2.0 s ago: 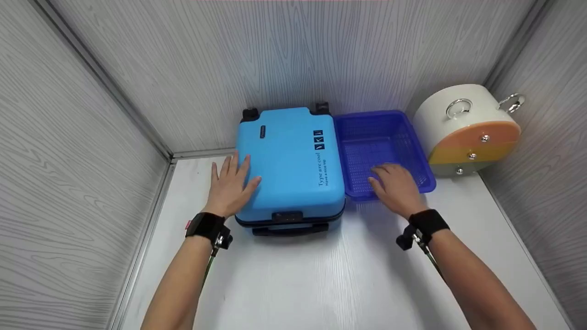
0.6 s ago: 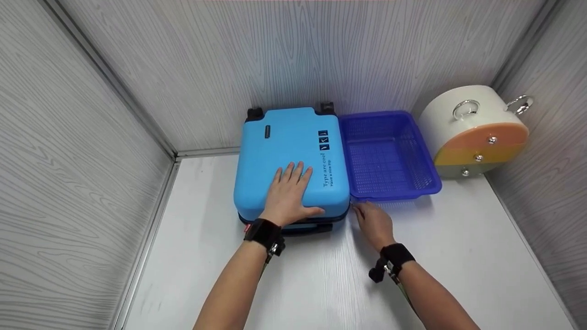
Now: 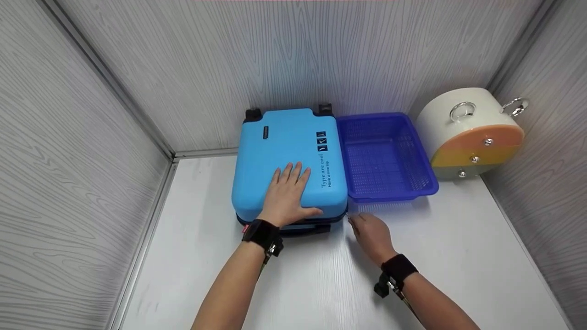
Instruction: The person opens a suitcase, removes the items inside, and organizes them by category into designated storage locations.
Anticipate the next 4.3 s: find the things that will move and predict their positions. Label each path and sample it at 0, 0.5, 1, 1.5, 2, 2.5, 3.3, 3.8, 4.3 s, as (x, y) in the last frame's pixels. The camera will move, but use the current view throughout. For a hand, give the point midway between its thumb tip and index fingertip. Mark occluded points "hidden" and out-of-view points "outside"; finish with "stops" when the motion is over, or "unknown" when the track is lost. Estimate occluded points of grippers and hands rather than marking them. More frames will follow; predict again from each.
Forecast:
right hand: (347, 217) (335, 224) (329, 224) (333, 224) (322, 227) (288, 231) (297, 215) (302, 189) (301, 189)

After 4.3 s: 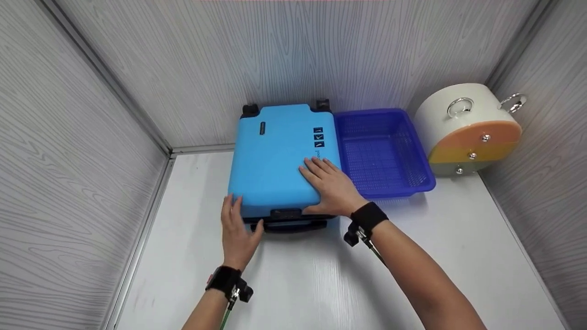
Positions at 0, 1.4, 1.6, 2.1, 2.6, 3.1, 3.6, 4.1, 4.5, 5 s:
left hand: (249, 204) (250, 221) (237, 220) (224, 207) (223, 186) (226, 178) (223, 147) (261, 170) (254, 164) unknown

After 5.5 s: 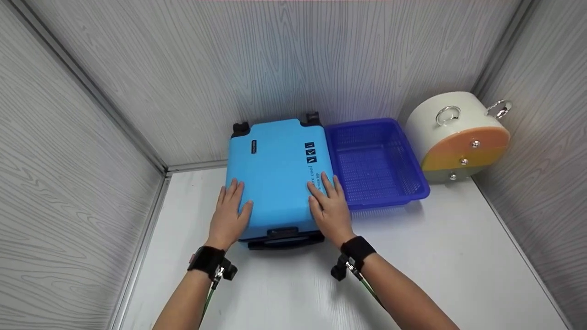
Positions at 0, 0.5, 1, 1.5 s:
light blue hard-shell suitcase: (279, 182) (271, 191) (266, 197) (263, 194)
right hand: (306, 184) (306, 187) (304, 183) (308, 172)

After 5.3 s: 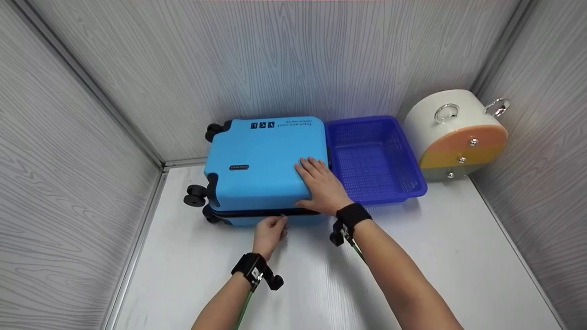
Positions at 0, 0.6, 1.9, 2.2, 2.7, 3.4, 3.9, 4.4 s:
left hand: (283, 214) (278, 214) (249, 220) (227, 218) (213, 214) (202, 205) (202, 202) (165, 192)

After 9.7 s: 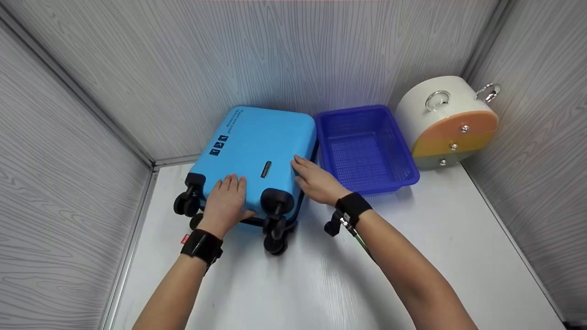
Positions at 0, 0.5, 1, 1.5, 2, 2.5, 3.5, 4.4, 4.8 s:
left hand: (246, 191) (271, 183) (276, 179) (301, 217) (316, 212) (307, 212) (302, 216) (295, 211) (277, 214)

